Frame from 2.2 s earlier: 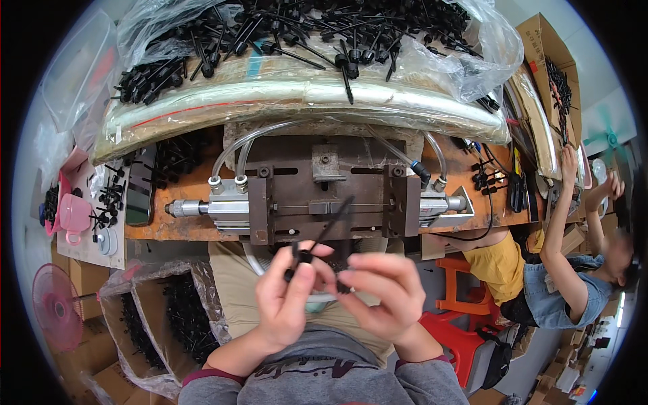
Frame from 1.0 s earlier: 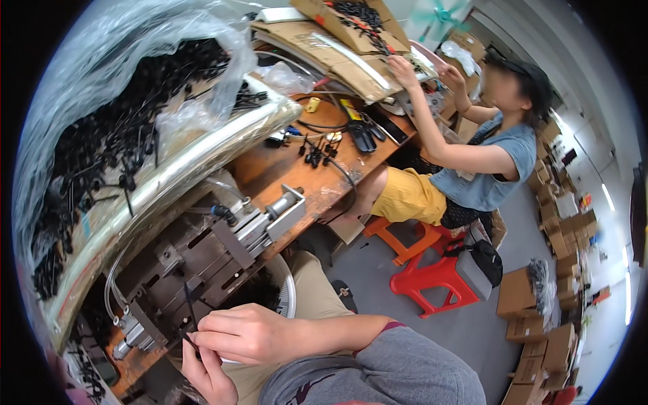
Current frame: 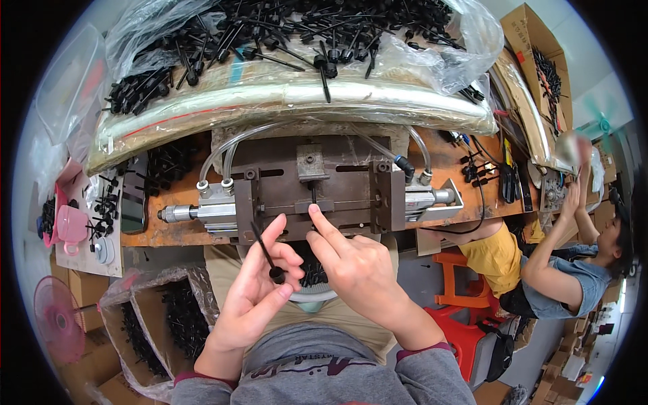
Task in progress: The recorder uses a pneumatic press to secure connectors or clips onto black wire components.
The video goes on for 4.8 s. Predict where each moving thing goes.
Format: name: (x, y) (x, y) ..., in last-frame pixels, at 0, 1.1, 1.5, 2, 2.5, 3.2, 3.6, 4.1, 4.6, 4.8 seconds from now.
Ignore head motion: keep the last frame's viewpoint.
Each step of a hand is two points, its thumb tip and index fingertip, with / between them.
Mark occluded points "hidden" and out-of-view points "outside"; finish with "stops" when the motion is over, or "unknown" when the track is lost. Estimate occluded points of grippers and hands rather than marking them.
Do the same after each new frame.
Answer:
black plastic stem with round head: (269, 258) (311, 198) (313, 196) hidden hidden hidden hidden hidden hidden hidden
black plastic stem with round head: (329, 66) (329, 66) (329, 66) (329, 66) (329, 66) (329, 66) (329, 66) (316, 64) (333, 96) (314, 196)
black plastic stem with round head: (323, 76) (323, 76) (323, 76) (323, 76) (323, 76) (323, 76) (323, 76) (306, 76) (350, 192) (327, 270)
left hand: (297, 284)/(280, 220) (314, 254)/(315, 238) (316, 252)/(316, 238) (320, 310)/(321, 295) (321, 305)/(321, 292) (319, 300)/(320, 290) (321, 302)/(332, 266) (321, 303)/(333, 273) (320, 281)/(309, 247) (323, 256)/(299, 220)
right hand: (328, 260)/(325, 239) (321, 309)/(316, 297) (324, 312)/(325, 299) (512, 397)/outside outside (462, 383)/(431, 395) (369, 68)/(358, 47) (328, 67)/(310, 56) (348, 134)/(334, 96) (324, 238)/(314, 204)

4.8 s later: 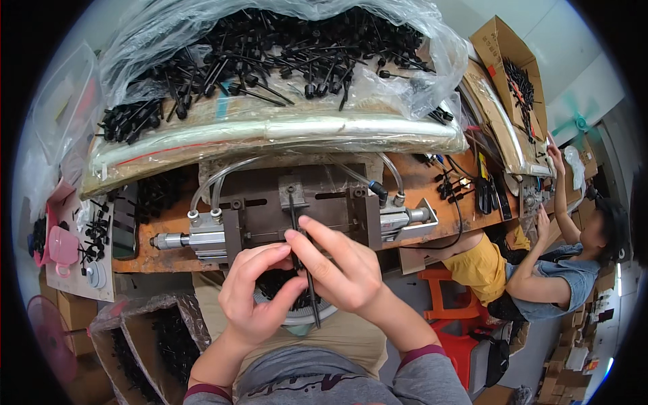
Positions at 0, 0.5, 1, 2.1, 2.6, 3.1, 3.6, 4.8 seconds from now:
black plastic stem with round head: (295, 225) (292, 240) (297, 226) hidden hidden hidden hidden hidden
black plastic stem with round head: (311, 292) (377, 248) (366, 253) (299, 227) hidden hidden hidden hidden
black plastic stem with round head: hidden hidden hidden hidden hidden hidden (454, 191) (356, 302)
left hand: (306, 279)/(282, 247) (298, 287)/(298, 266) (302, 279)/(302, 262) (311, 334)/(307, 313) (315, 337)/(310, 319) (307, 339)/(304, 326) (302, 339)/(300, 326) (340, 325)/(351, 303)
right hand: (306, 262)/(295, 232) (362, 255)/(354, 239) (352, 282)/(367, 265) (315, 285)/(304, 261) (298, 241)/(296, 225) (287, 91)/(288, 82) (459, 192)/(461, 181) (378, 280)/(374, 271)

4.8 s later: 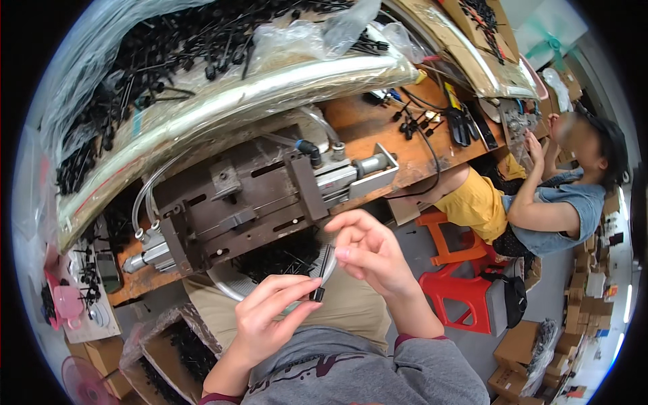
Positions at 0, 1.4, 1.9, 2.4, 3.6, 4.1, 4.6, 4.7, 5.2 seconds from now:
black plastic stem with round head: (322, 277) (313, 279) (323, 281) (322, 285) (317, 282) (319, 277) (313, 273) (312, 271) (240, 221)
left hand: (314, 304)/(316, 281) (295, 316)/(303, 303) (307, 318)/(314, 303) (310, 320)/(314, 304) (306, 320)/(310, 304) (309, 318)/(310, 301) (301, 313)/(302, 296) (300, 310)/(302, 292) (262, 283)/(253, 266)
right hand: (341, 249)/(335, 238) (329, 238)/(316, 246) (335, 241)/(324, 248) (335, 240)/(325, 250) (324, 251)/(315, 257) (324, 251)/(314, 253) (320, 250)/(311, 251) (317, 254)/(310, 253) (296, 212)/(291, 200)

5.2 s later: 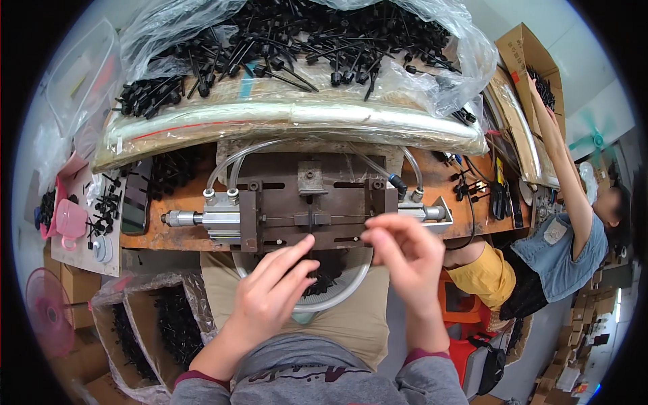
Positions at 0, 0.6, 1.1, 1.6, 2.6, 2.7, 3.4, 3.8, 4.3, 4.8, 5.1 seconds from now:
black plastic stem with round head: (311, 221) (313, 210) (315, 208) (315, 217) hidden hidden hidden hidden hidden hidden hidden
bunch of black plastic stems: hidden (348, 73) (344, 68) (348, 65) (363, 31) (362, 30) (384, 41) (406, 35) (398, 36) (390, 44) (395, 50)
left hand: (309, 283)/(311, 265) (313, 264)/(313, 250) (313, 263)/(313, 250) (318, 283)/(317, 270) (317, 329)/(323, 301) (319, 330)/(325, 298) (329, 326)/(339, 288) (283, 388)/(410, 326) outside outside outside/(332, 355)
right hand: (372, 232)/(371, 220) (342, 59)/(317, 40) (343, 69)/(338, 58) (341, 73)/(343, 56) (334, 29)/(352, 36) (335, 32)/(355, 36) (361, 36)/(365, 42) (385, 17)/(380, 28) (389, 15)/(379, 21) (384, 27)/(372, 29) (392, 34)/(381, 34)

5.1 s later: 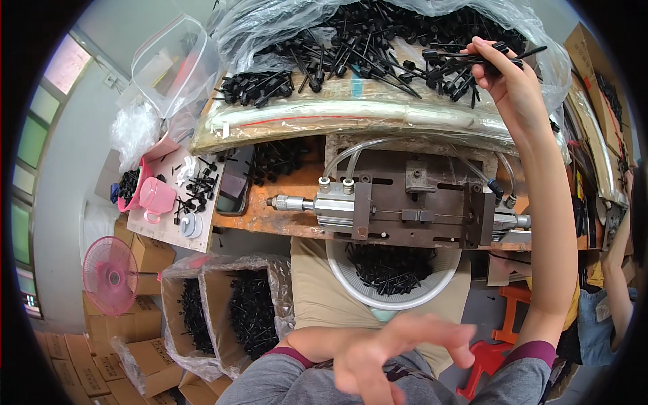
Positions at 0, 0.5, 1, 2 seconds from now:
bunch of black plastic stems: (486, 59) (494, 63) (498, 67) (496, 46)
left hand: (361, 393)/(436, 331) (423, 307)/outside (430, 386)/(374, 393) (392, 254)/(395, 255)
right hand: (482, 43)/(471, 43) (491, 46)/(480, 48) (492, 50)/(478, 52) (489, 30)/(481, 28)

